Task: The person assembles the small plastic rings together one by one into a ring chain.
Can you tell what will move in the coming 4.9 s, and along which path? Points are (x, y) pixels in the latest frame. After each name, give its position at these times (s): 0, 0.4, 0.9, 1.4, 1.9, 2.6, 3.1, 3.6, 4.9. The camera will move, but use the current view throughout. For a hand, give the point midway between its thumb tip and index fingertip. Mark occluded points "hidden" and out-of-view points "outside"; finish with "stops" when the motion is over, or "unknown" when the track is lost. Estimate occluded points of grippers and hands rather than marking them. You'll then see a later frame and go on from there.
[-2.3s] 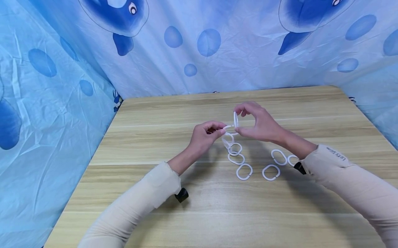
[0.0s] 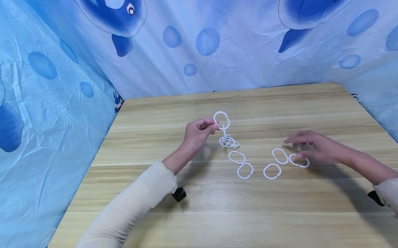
white plastic ring: (221, 121) (222, 120) (223, 120) (223, 121) (222, 121) (224, 122) (226, 124) (229, 125) (230, 125)
white plastic ring: (299, 161) (299, 160) (298, 160) (300, 156) (299, 155) (287, 136) (270, 124) (256, 121) (243, 123)
left hand: (215, 125) (215, 125) (217, 124) (217, 125) (216, 125) (218, 126) (220, 128) (222, 129) (223, 130)
right hand: (289, 151) (291, 158) (295, 162) (295, 159) (294, 158) (284, 138) (266, 125) (251, 122) (237, 123)

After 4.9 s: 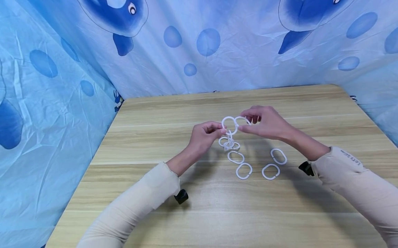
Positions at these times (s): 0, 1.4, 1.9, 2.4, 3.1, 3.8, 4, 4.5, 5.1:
white plastic ring: (243, 123) (236, 128) (231, 132) (230, 130) (229, 128) (227, 128) (227, 129) (230, 129) (232, 131)
white plastic ring: (279, 156) (279, 156) (279, 156) (279, 156) (279, 157) (279, 155) (279, 155) (278, 137) (265, 128)
right hand: (237, 124) (230, 129) (239, 123) (268, 136) (274, 158) (275, 157) (275, 156) (275, 139) (261, 129)

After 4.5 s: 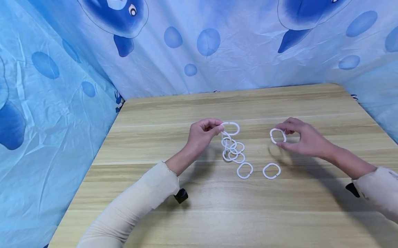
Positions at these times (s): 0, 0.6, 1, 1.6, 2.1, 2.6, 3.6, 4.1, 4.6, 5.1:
white plastic ring: (278, 136) (265, 128) (253, 124) (242, 128) (241, 130) (241, 133) (235, 136) (231, 129) stops
left hand: (220, 126) (223, 128) (224, 129) (226, 131) (226, 132) (228, 132) (226, 134) (223, 132) stops
right hand: (275, 138) (261, 129) (250, 124) (237, 128) (236, 132) (236, 135) (230, 137) (250, 130) (263, 148) (267, 170)

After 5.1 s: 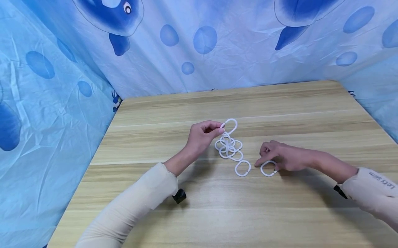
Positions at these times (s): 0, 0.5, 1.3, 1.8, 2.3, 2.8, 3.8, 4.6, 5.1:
white plastic ring: (269, 168) (268, 167) (269, 159) (266, 152) (261, 134) (251, 120) (235, 124) (239, 129) (240, 130)
left hand: (221, 129) (221, 128) (221, 128) (221, 128) (222, 130) (224, 131) (227, 134) (222, 131) (229, 134)
right hand: (264, 168) (263, 171) (263, 163) (260, 155) (257, 137) (247, 122) (230, 125) (233, 129) (233, 131)

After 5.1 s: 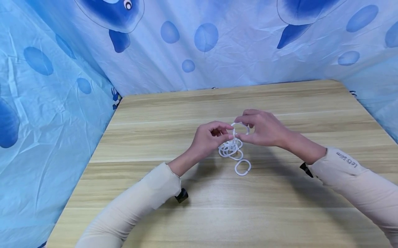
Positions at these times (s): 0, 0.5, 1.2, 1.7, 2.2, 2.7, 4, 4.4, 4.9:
white plastic ring: (241, 130) (240, 131) (232, 130) (229, 126) stops
white plastic ring: (243, 167) (243, 167) (243, 167) (243, 167) (243, 167) (247, 167) (246, 164) (248, 160) (253, 134)
left hand: (230, 133) (227, 133) (225, 129) (219, 127) stops
right hand: (233, 130) (232, 132) (233, 128) (247, 142) (243, 167) (245, 169) (240, 166) (242, 161) (248, 135)

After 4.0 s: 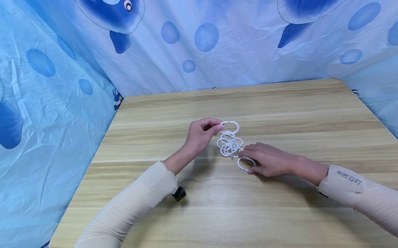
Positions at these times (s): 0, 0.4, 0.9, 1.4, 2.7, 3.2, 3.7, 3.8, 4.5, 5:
white plastic ring: (246, 164) (248, 160) (253, 133) (247, 121) (236, 134) (236, 133) (238, 131) (238, 132) (228, 126) (223, 121)
left hand: (220, 126) (220, 126) (220, 126) (223, 129) (222, 128) (222, 129) (228, 130) (228, 131) (220, 126) (216, 123)
right hand: (241, 166) (242, 161) (249, 135) (242, 123) (232, 137) (232, 135) (233, 133) (233, 133) (238, 128) (244, 155)

